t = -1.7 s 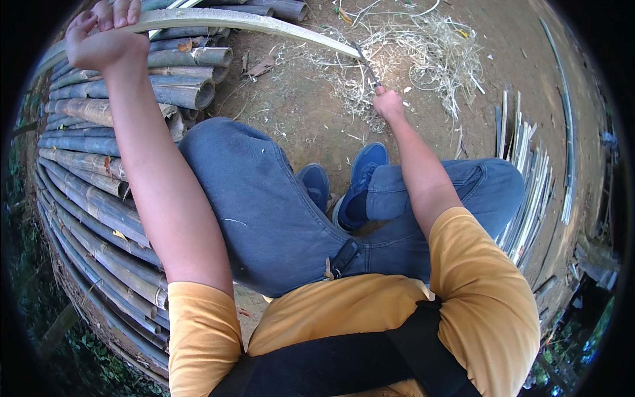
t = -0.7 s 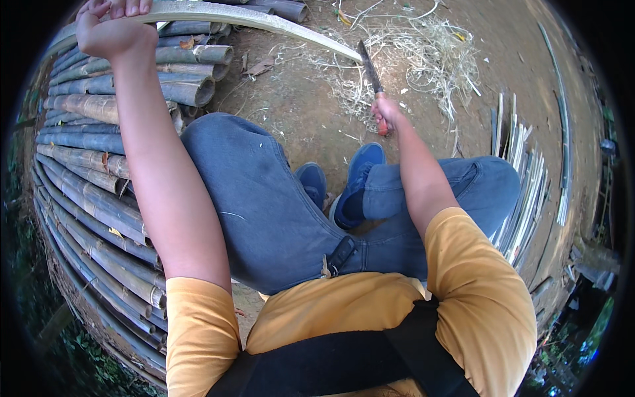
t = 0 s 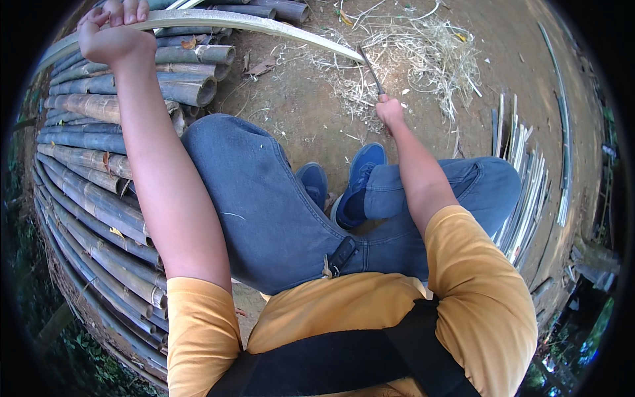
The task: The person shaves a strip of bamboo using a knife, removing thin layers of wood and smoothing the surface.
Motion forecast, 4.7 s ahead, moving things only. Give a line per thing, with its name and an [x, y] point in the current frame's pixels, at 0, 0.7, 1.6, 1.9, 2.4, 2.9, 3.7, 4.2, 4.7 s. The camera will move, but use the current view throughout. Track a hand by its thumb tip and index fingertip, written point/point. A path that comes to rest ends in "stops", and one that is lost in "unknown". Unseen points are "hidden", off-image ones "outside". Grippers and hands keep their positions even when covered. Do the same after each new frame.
long split bamboo strip: [203, 17] [213, 6] [217, 3] [220, 6] [234, 1] outside [225, 7] [217, 3] [219, 4]
large wooden-handled knife: [375, 78] [371, 69] [369, 71] [378, 79] [370, 74] [385, 84] [375, 120] stops
right hand: [380, 103]/[381, 105] [375, 81]/[377, 93] [378, 90]/[381, 93] [386, 96]/[388, 103] [374, 89]/[375, 96] [381, 106]/[386, 108] [606, 229]/[603, 232] unknown

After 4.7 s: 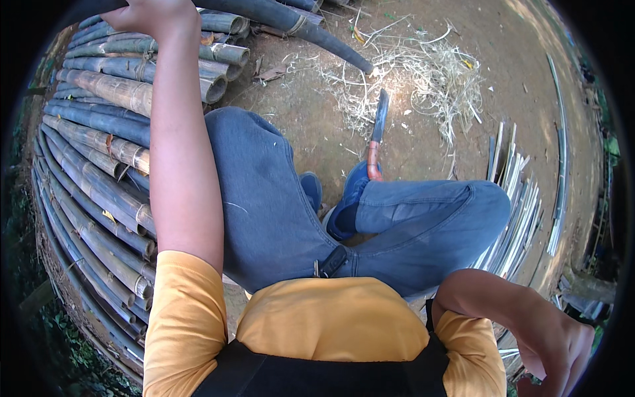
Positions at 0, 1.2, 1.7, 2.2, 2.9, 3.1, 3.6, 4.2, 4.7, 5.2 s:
long split bamboo strip: [246, 6] outside outside outside [247, 8] [248, 5] [238, 9] [233, 15] [242, 5] [248, 2]
large wooden-handled knife: [377, 132] [416, 88] [354, 59] [363, 62] [354, 66] [374, 83] [372, 74] [380, 88] [378, 68] [374, 51]
right hand: outside [395, 100]/[393, 109] [356, 103]/[359, 99] [367, 91]/[367, 96] [362, 93]/[363, 98] [373, 99]/[374, 104] [374, 86]/[377, 90] [383, 105]/[387, 107] [383, 88]/[387, 92] [384, 110]/[385, 104]

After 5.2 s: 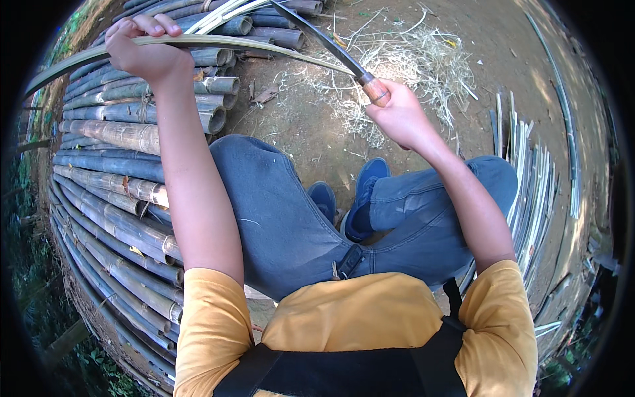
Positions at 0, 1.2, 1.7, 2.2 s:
long split bamboo strip: [218, 41] [224, 44] [254, 50] [275, 56]
large wooden-handled knife: [342, 56] [336, 80] [336, 83] [362, 87]
left hand: [121, 30]/[135, 25] [105, 55]/[115, 59] [104, 40]/[123, 40] [107, 28]/[127, 30]
right hand: [370, 107]/[370, 101] [358, 111]/[359, 104] [362, 111]/[364, 109] [374, 110]/[376, 108]

